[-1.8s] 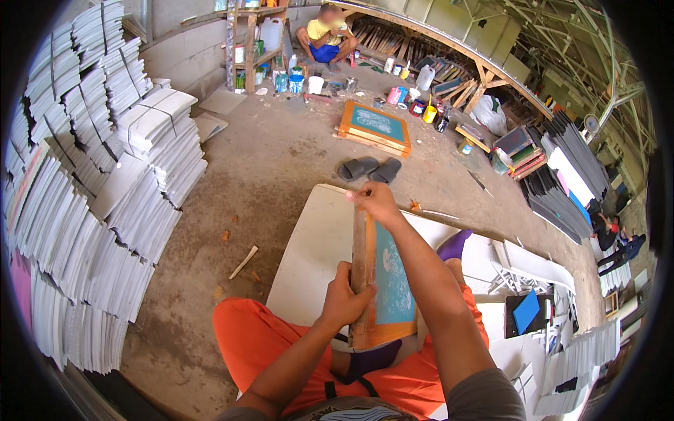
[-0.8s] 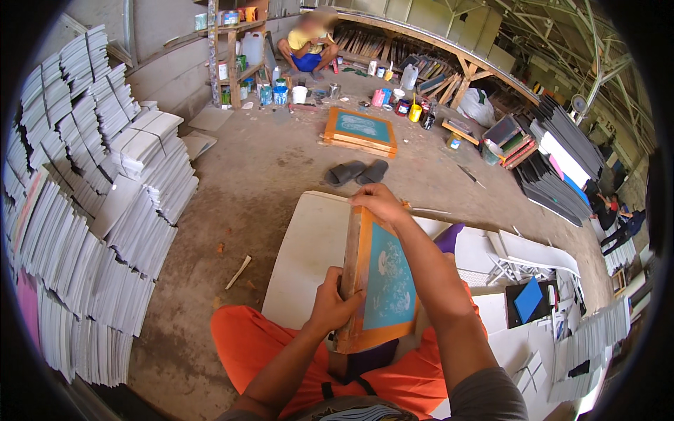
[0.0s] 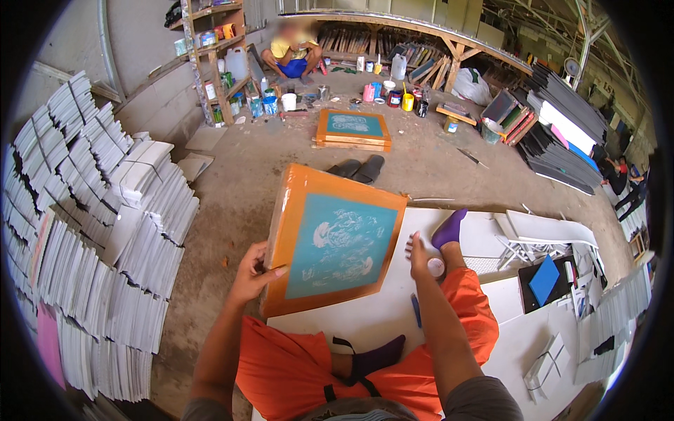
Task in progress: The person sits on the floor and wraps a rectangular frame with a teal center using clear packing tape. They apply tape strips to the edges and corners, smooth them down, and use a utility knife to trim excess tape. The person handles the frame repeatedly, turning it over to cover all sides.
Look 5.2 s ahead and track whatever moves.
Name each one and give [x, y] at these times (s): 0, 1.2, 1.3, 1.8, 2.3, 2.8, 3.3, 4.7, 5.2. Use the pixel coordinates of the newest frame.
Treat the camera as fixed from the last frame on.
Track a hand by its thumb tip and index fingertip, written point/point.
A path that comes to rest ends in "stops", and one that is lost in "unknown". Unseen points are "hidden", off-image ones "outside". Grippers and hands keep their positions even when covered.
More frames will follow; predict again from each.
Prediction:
wooden screen-printing frame with teal center: [339, 244] [378, 243] [381, 242] [388, 239] [388, 239] [371, 250] [347, 266] [352, 251] [360, 248]
left hand: [283, 270]/[276, 244] [278, 259]/[279, 233] [277, 256]/[279, 232] [270, 243]/[279, 222] [258, 222]/[277, 210] [248, 184]/[268, 183] [247, 233]/[260, 229] [253, 225]/[272, 219] [252, 223]/[257, 226]
right hand: [418, 232]/[410, 236] [473, 249]/[458, 240] [477, 250]/[461, 240] [484, 252]/[467, 242] [484, 253]/[468, 243] [463, 259]/[452, 251] [433, 260]/[435, 246] [447, 231]/[433, 227] [441, 232]/[433, 229]

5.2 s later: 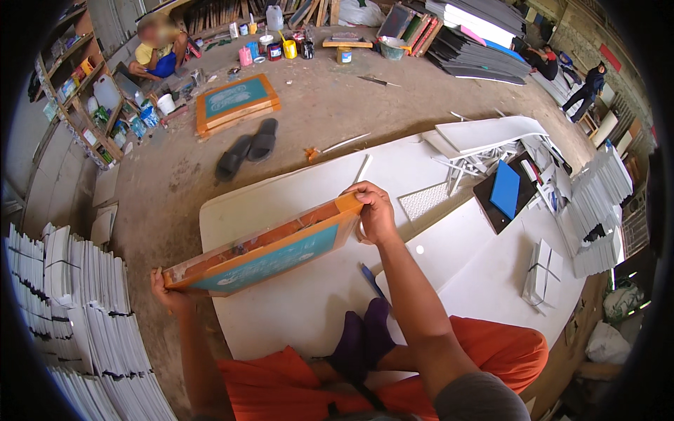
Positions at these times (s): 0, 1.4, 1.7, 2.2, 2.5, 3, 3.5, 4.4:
wooden screen-printing frame with teal center: [269, 253] [279, 241] [273, 244] [271, 241] [273, 243] [271, 244] [270, 242] [291, 240]
left hand: [156, 274]/[162, 273] [160, 256]/[167, 250] [154, 260]/[159, 251] [154, 254]/[160, 247] [156, 253]/[167, 242] [185, 250]/[175, 235] [180, 245]/[184, 233] [212, 275]/[217, 265]
right hand: [360, 193]/[347, 191] [367, 209]/[376, 186] [350, 212]/[362, 187] [357, 198]/[357, 184] [355, 201]/[374, 170] [368, 188]/[375, 166] [378, 178]/[382, 159] [385, 217]/[364, 220]

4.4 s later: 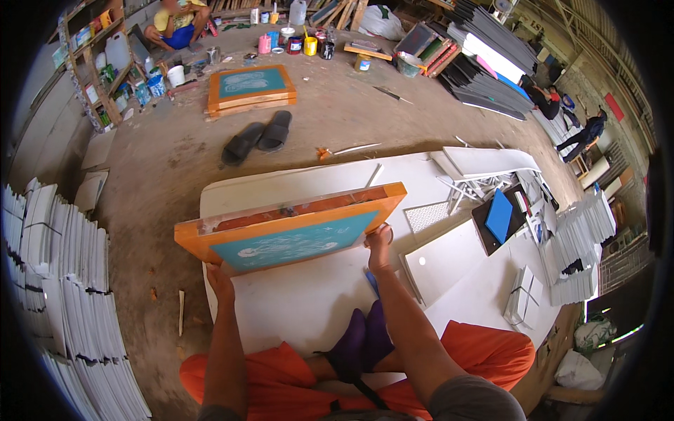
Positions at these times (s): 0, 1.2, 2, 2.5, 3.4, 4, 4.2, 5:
wooden screen-printing frame with teal center: [295, 237] [272, 257] [273, 258] [278, 256] [280, 236] [275, 217] [274, 207] [285, 152]
left hand: [207, 264]/[211, 253] [207, 280]/[214, 285] [209, 281]/[214, 286] [211, 278]/[216, 282] [158, 232]/[162, 231] [163, 208]/[175, 209] [165, 200]/[170, 195] [180, 155]/[181, 152]
right hand: [389, 225]/[367, 226] [328, 249]/[346, 233] [329, 224]/[339, 214] [353, 267]/[356, 259] [392, 218]/[376, 220] [363, 194]/[372, 211] [358, 173]/[371, 196] [373, 118]/[373, 137]

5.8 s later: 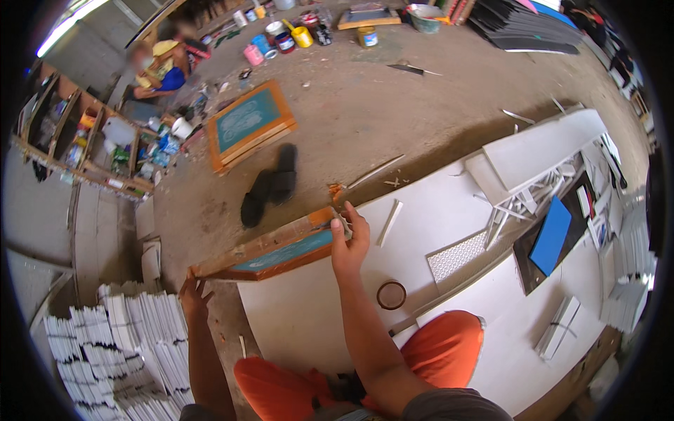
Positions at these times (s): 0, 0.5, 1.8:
wooden screen-printing frame with teal center: [276, 250] [279, 241] [288, 263]
left hand: [187, 272]/[190, 270] [198, 262]/[213, 258] [225, 272]/[236, 275]
right hand: [335, 220]/[344, 208] [346, 204]/[348, 197] [371, 181]/[356, 178]

